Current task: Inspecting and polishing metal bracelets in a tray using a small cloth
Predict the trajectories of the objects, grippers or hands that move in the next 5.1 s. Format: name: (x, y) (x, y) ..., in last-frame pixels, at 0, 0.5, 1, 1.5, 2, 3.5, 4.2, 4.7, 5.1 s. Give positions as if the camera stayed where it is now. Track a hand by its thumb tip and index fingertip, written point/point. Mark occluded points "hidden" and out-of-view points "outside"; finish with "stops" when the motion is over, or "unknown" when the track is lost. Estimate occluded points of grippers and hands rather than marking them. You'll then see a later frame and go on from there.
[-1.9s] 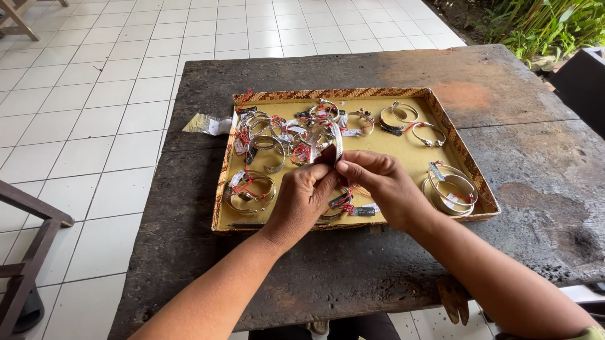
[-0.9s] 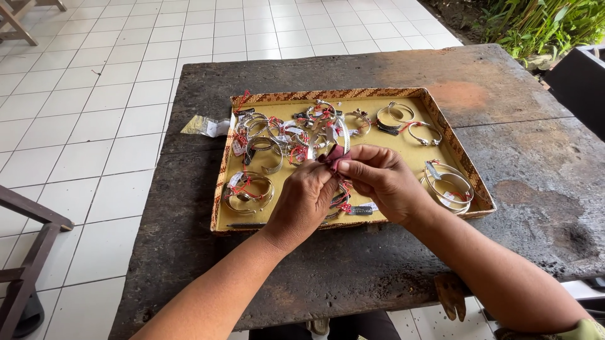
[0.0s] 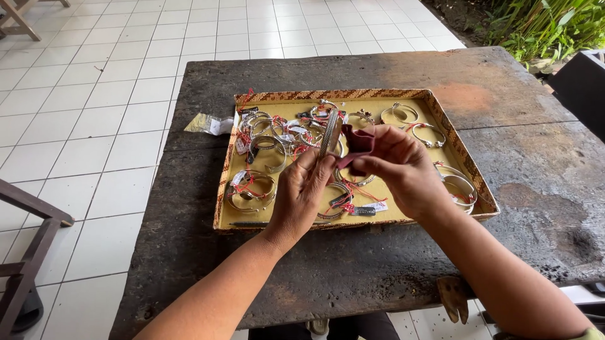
silver bangle bracelet: (331, 137) (315, 138) (334, 144) (340, 172) (360, 173) (351, 168) (363, 164) (355, 168) (349, 167)
small maroon polishing cloth: (356, 144) (347, 165) (391, 109) (341, 143) (344, 155) (343, 152) (351, 148) (350, 156) (339, 156)
left hand: (327, 160)/(337, 168) (338, 157)/(342, 159) (329, 163)/(343, 171) (341, 175)/(350, 197) (358, 187)/(363, 212) (346, 178)/(359, 197) (354, 186)/(365, 204) (362, 193)/(363, 211) (345, 176)/(356, 197)
right hand: (349, 162)/(351, 135) (352, 164)/(351, 158) (397, 121)/(401, 122) (358, 162)/(339, 156) (359, 144)/(345, 136) (355, 151)/(344, 141) (365, 139)/(357, 128) (364, 144)/(351, 135) (352, 148)/(341, 143)

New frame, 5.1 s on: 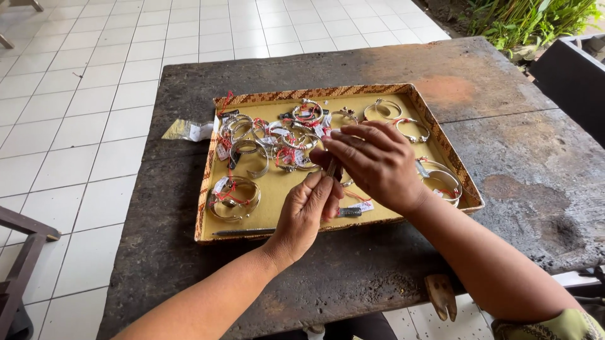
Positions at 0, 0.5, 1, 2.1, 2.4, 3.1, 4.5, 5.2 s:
small maroon polishing cloth: (321, 158) (322, 151) (333, 149) (338, 156) (339, 158) stops
right hand: (335, 149)/(323, 144) (337, 152)/(326, 144) (345, 146)/(335, 136) (329, 171)/(310, 168) (338, 154)/(328, 149) (346, 157)/(333, 151) (340, 163)/(326, 152) (349, 155)/(332, 146)

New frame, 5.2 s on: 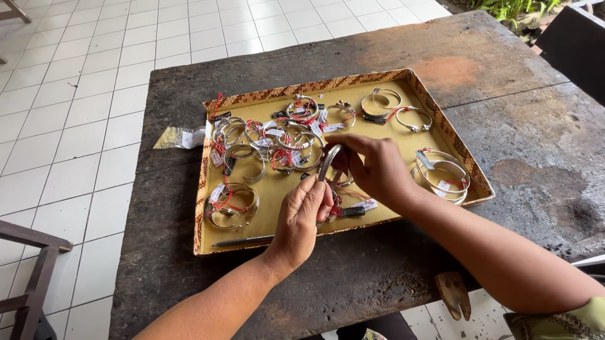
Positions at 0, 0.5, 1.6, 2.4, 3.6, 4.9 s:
silver bangle bracelet: (328, 164) (330, 163) hidden hidden (330, 159) (351, 158)
small maroon polishing cloth: (338, 159) (337, 161) hidden hidden (337, 155) (341, 144)
left hand: (323, 183)/(332, 208) (322, 181)/(332, 207) (327, 182)/(332, 210) (320, 176)/(331, 194) (320, 177)/(331, 194) (340, 183)/(343, 202)
right hand: (345, 152)/(325, 144) (330, 160)/(319, 151) (320, 174)/(301, 168) (320, 174)/(303, 168) (332, 160)/(322, 148) (350, 132)/(338, 127)

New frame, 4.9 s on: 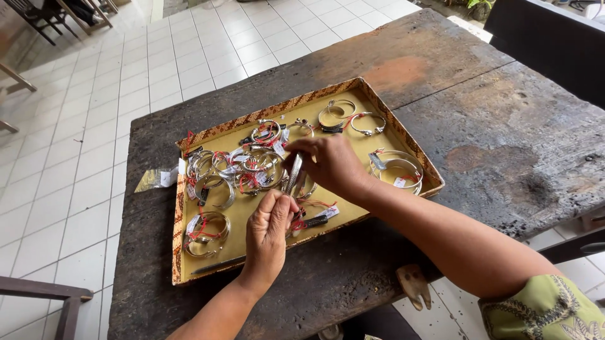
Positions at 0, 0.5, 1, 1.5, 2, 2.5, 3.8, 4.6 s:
silver bangle bracelet: (293, 175) (303, 170) (280, 162) (288, 177) (287, 178) (286, 180) (280, 183) (273, 180)
small maroon polishing cloth: (292, 162) (298, 157) (288, 145) (273, 153) (270, 163) (267, 172) hidden hidden
left hand: (286, 199)/(293, 216) (289, 196)/(299, 208) (270, 188)/(283, 202) (282, 196)/(298, 209) (278, 187)/(298, 203) (284, 189)/(300, 202) (280, 187)/(298, 199) (267, 187)/(281, 195)
right hand: (297, 150)/(286, 147) (311, 166)/(289, 159) (297, 141)/(294, 133) (290, 152)/(276, 145) (271, 179)/(258, 173) (283, 161)/(270, 161) (288, 172)/(266, 166) (287, 172)/(272, 165)

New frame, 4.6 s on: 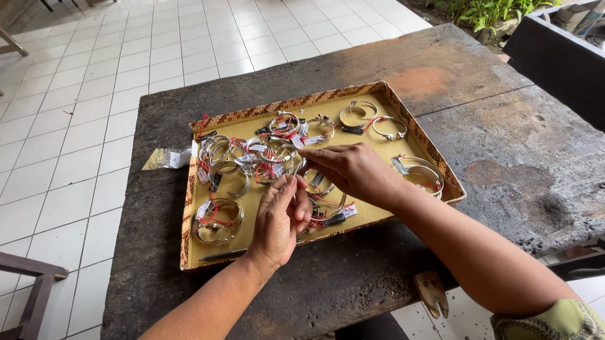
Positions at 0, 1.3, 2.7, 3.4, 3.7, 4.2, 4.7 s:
silver bangle bracelet: (298, 171) (316, 176) (319, 171) (315, 169) (327, 165) (320, 168) (315, 165)
small maroon polishing cloth: hidden (310, 143) (308, 161) (304, 156) (322, 152) (321, 164) (299, 165)
left hand: (291, 178)/(304, 188) (311, 189)/(325, 207) (316, 189)/(330, 203) (313, 187)/(327, 200) (319, 188)/(335, 197) (314, 189)/(323, 203) (311, 191)/(324, 204)
right hand: (315, 165)/(300, 156) (314, 157)/(302, 153) (318, 159)/(306, 153) (315, 149)/(299, 144) (338, 148)/(318, 139) (327, 151)/(312, 149) (305, 181)/(295, 178)

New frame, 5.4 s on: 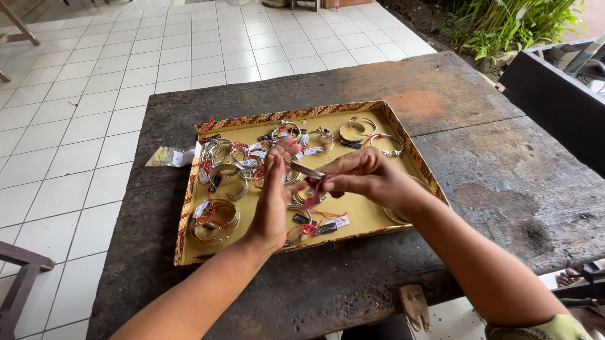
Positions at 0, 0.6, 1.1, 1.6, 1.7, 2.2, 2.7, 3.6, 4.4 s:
silver bangle bracelet: (304, 170) (302, 153) (299, 166) (306, 168) (305, 169) (305, 169) (302, 173) (309, 171) hidden
small maroon polishing cloth: (314, 192) (319, 188) (308, 208) (311, 213) (315, 211) (358, 144) (309, 197) (324, 202) hidden
left hand: (278, 155)/(292, 139) (314, 152)/(296, 132) (279, 146)/(305, 140) (284, 143)/(319, 143) (282, 144)/(318, 143) (273, 146)/(312, 150) (271, 149)/(311, 151) (298, 157)/(304, 140) (338, 166)/(346, 183)
right hand: (323, 190)/(314, 181) (311, 174)/(307, 174) (314, 201)/(308, 195) (306, 203)/(311, 198) (312, 201)/(312, 196) (365, 139)/(370, 130) (307, 198)/(305, 186) (311, 193)/(318, 201) (338, 161)/(326, 150)

